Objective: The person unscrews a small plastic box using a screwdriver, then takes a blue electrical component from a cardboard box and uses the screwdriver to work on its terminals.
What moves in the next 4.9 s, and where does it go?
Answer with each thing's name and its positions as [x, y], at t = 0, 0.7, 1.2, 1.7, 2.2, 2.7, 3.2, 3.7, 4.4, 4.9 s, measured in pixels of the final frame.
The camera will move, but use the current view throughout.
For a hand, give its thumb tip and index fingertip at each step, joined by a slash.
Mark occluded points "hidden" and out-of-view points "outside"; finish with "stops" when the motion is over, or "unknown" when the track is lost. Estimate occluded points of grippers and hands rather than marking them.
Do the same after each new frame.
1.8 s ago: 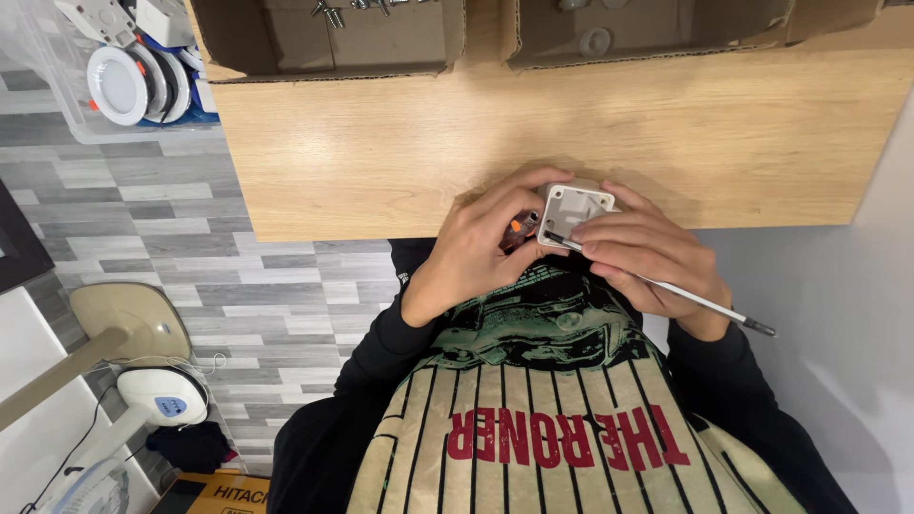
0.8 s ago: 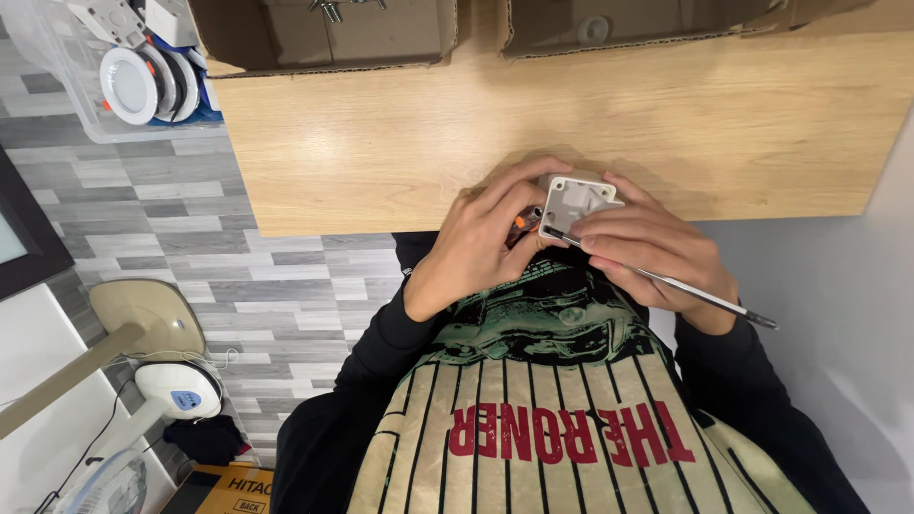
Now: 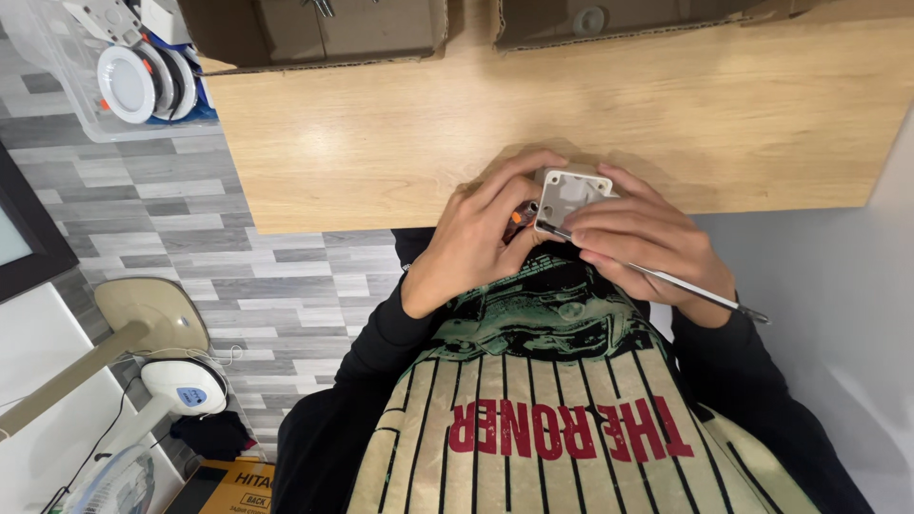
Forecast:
metal screwdriver shaft: [653, 273] [653, 278] [651, 277] [655, 278] [659, 277] [659, 276] [658, 271] [655, 260] [668, 263] [669, 262]
left hand: [563, 230]/[540, 207] [567, 229]/[541, 206] [567, 229]/[541, 205] [563, 229]/[539, 206] [541, 216]/[538, 208] [539, 216]/[535, 204] [538, 216]/[537, 203] [541, 217]/[539, 205] [547, 221]/[541, 206] [551, 221]/[540, 205]

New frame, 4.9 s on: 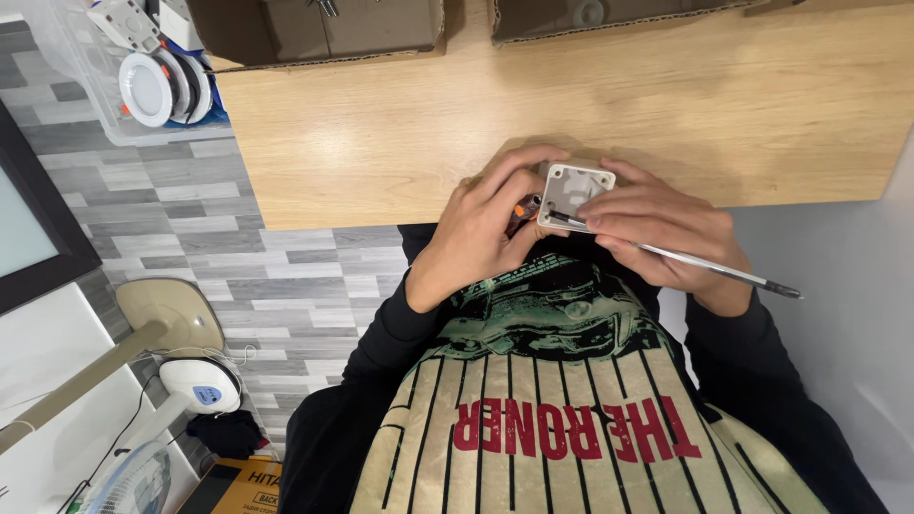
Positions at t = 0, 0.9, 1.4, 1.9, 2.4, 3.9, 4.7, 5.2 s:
small white plastic box: [576, 198] [575, 198] [574, 198] [575, 197] [575, 197] [584, 208] [595, 220] [597, 217]
metal screwdriver shaft: [673, 256] [667, 255] [665, 260] [659, 265] [658, 265] [697, 250] [661, 289] [638, 295]
left hand: [553, 215]/[542, 199] [551, 213]/[542, 199] [555, 217]/[542, 199] [542, 214]/[542, 196] [546, 214]/[542, 196] [583, 248]/[553, 182] [591, 253]/[591, 184] [594, 244]/[593, 185]
right hand: [593, 243]/[588, 228] [586, 246]/[579, 232] [590, 246]/[580, 233] [585, 250]/[578, 235] [584, 250]/[577, 235] [646, 218]/[651, 208] [608, 250]/[609, 239] [597, 255]/[591, 240]

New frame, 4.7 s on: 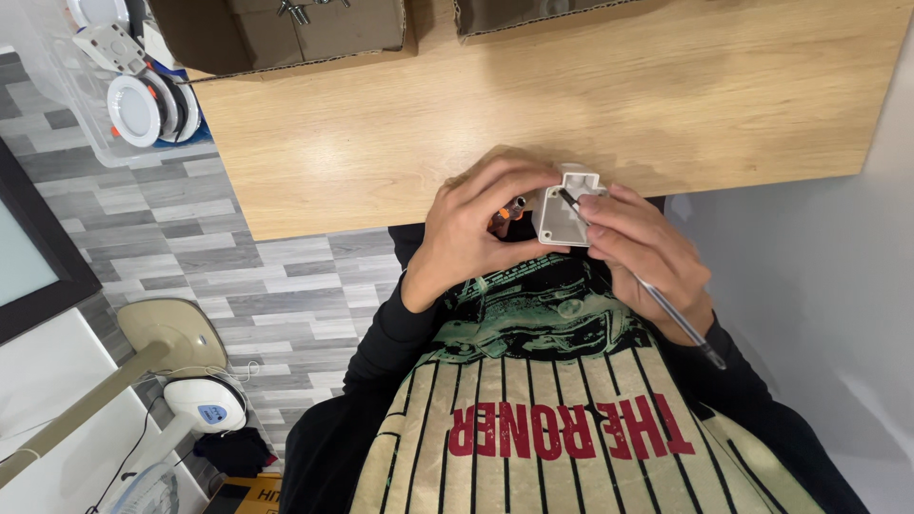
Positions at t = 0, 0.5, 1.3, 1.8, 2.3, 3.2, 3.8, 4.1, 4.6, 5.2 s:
metal screwdriver shaft: [641, 278] [618, 286] [614, 283] [612, 282] [613, 293] [625, 293] [610, 300] [603, 301] [602, 304] [592, 305]
left hand: [570, 246]/[563, 176] [572, 237]/[566, 177] [570, 237]/[568, 178] [569, 235]/[568, 175] [573, 239]/[570, 182] [572, 245]/[567, 187] [571, 246]/[568, 191] [569, 248]/[567, 193] [565, 248]/[560, 193] [559, 248]/[556, 197]
right hand: [587, 242]/[587, 231] [575, 247]/[567, 233] [571, 238]/[560, 229] [574, 240]/[561, 231] [571, 248]/[560, 243] [579, 247]/[575, 240] [572, 254]/[565, 249] [580, 261]/[565, 249] [570, 257]/[561, 248] [560, 260]/[552, 257]

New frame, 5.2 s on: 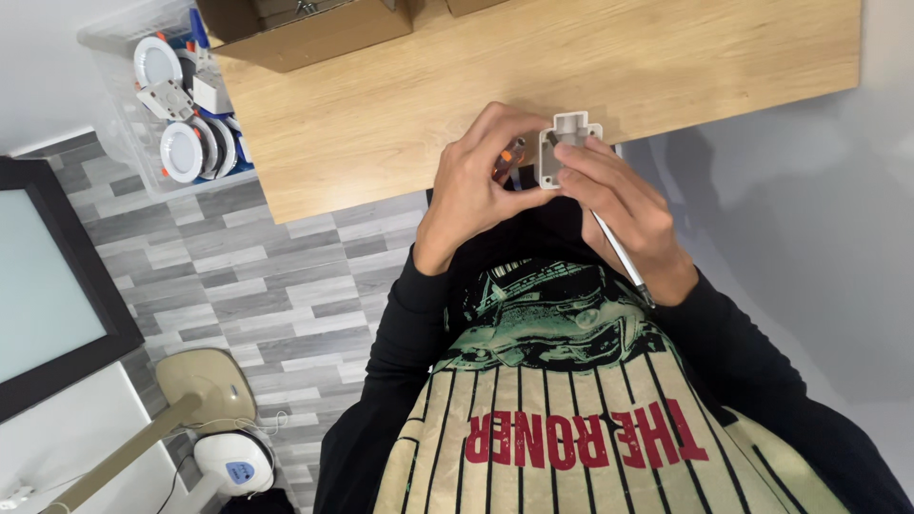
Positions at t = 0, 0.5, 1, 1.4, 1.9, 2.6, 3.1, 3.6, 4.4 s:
small white plastic box: [570, 153] [568, 155] [573, 149] [565, 140] [483, 103] [496, 96] [503, 110] [492, 101] outside
metal screwdriver shaft: [600, 220] [597, 220] [632, 231] [705, 188] [713, 33] [738, 17] [706, 27] [705, 26] [676, 34]
orange screwdriver handle: [507, 157] [505, 157] [506, 153] [501, 149] [462, 168] [499, 176] [468, 163] [460, 146] outside
left hand: [563, 183]/[552, 122] [557, 188]/[548, 126] [567, 186]/[554, 117] [568, 175]/[552, 103] [456, 129]/[468, 86] [447, 100]/[510, 81] [497, 163]/[459, 92] [459, 126]/[468, 69] outside
right hand: [562, 178]/[554, 177] [556, 178]/[551, 178] [580, 194]/[574, 185] [658, 157]/[653, 142] [661, 5]/outside outside [645, 12]/[629, 0] [633, 17]/[629, 7] [623, 28]/[612, 25]

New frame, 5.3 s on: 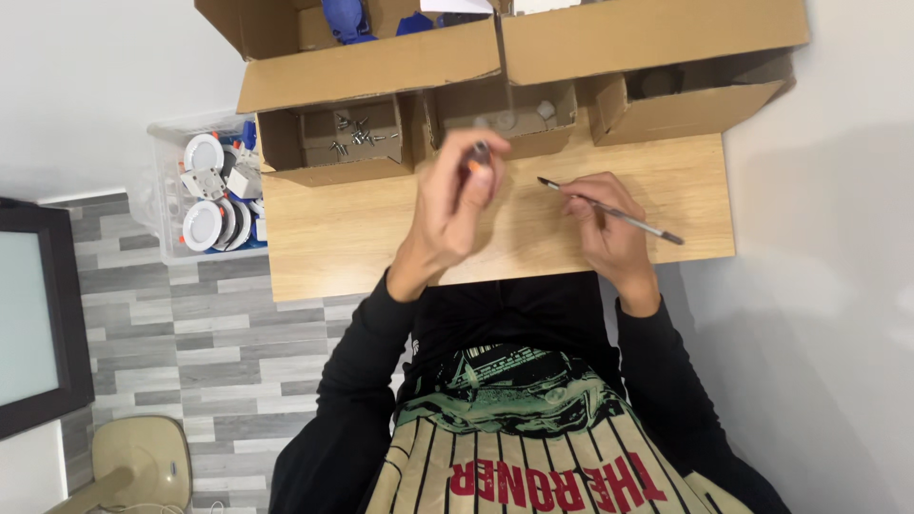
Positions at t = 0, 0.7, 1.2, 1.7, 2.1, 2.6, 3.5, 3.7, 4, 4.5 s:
metal screwdriver shaft: [610, 210] [624, 241] [622, 259] [607, 270] [598, 271] [588, 263] [469, 224] stops
orange screwdriver handle: [473, 164] [487, 258] [485, 270] [482, 282] [490, 280] [484, 281] [389, 249] stops
left hand: [485, 169]/[506, 149] [506, 263]/[503, 238] [507, 273]/[509, 249] [503, 287]/[511, 270] [515, 280]/[516, 259] [503, 280]/[502, 260] [401, 260]/[386, 222] [227, 208]/[231, 199] [242, 197]/[230, 198] [275, 217]/[261, 215]
right hand: [574, 195]/[562, 191] [602, 239]/[587, 239] [582, 259]/[574, 256] [564, 272]/[556, 272] [541, 273]/[539, 269] [513, 274]/[510, 267] [584, 213]/[583, 200] [596, 214]/[593, 208] [580, 215]/[581, 206] [568, 210]/[569, 208]

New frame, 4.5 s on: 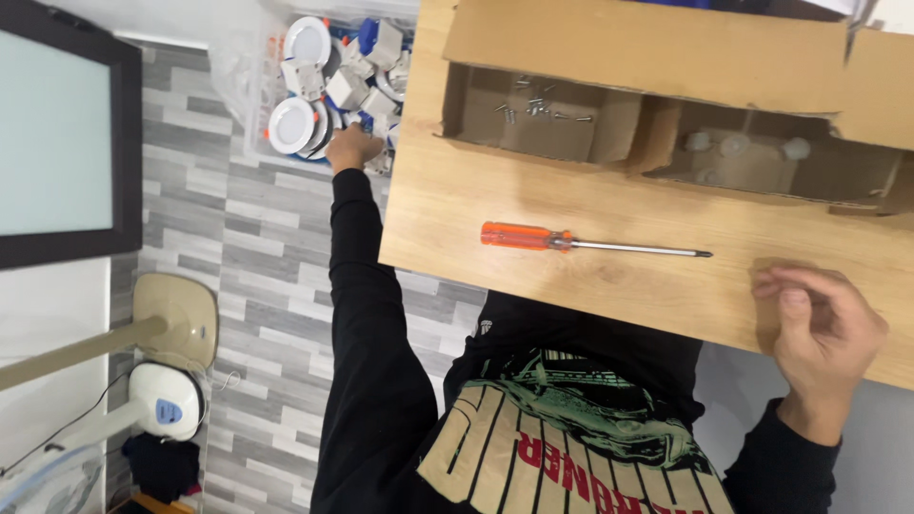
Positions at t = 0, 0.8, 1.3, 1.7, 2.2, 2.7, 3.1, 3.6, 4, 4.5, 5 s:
blue and white electrical socket: hidden hidden [360, 151] [340, 208] [671, 338] [700, 334] [701, 329] [708, 332] [705, 332] [701, 327] [707, 332]
left hand: [376, 141]/[359, 132] [394, 147]/[371, 140] [381, 162]/[350, 134] [337, 250]/[320, 189] [640, 350]/[655, 275] [708, 348]/[734, 330] [710, 335]/[715, 319] [704, 339]/[725, 338] [725, 369]/[717, 353] [730, 347]/[710, 314] [714, 344]/[719, 341]
right hand: [786, 284]/[773, 274] [769, 283]/[763, 274] [779, 296]/[768, 284] [767, 301]/[763, 295] [655, 367]/[704, 324] [662, 332]/[703, 291] [663, 333]/[702, 288] [664, 334]/[704, 289] [661, 342]/[704, 292] [658, 333]/[701, 290] [662, 333]/[703, 293]

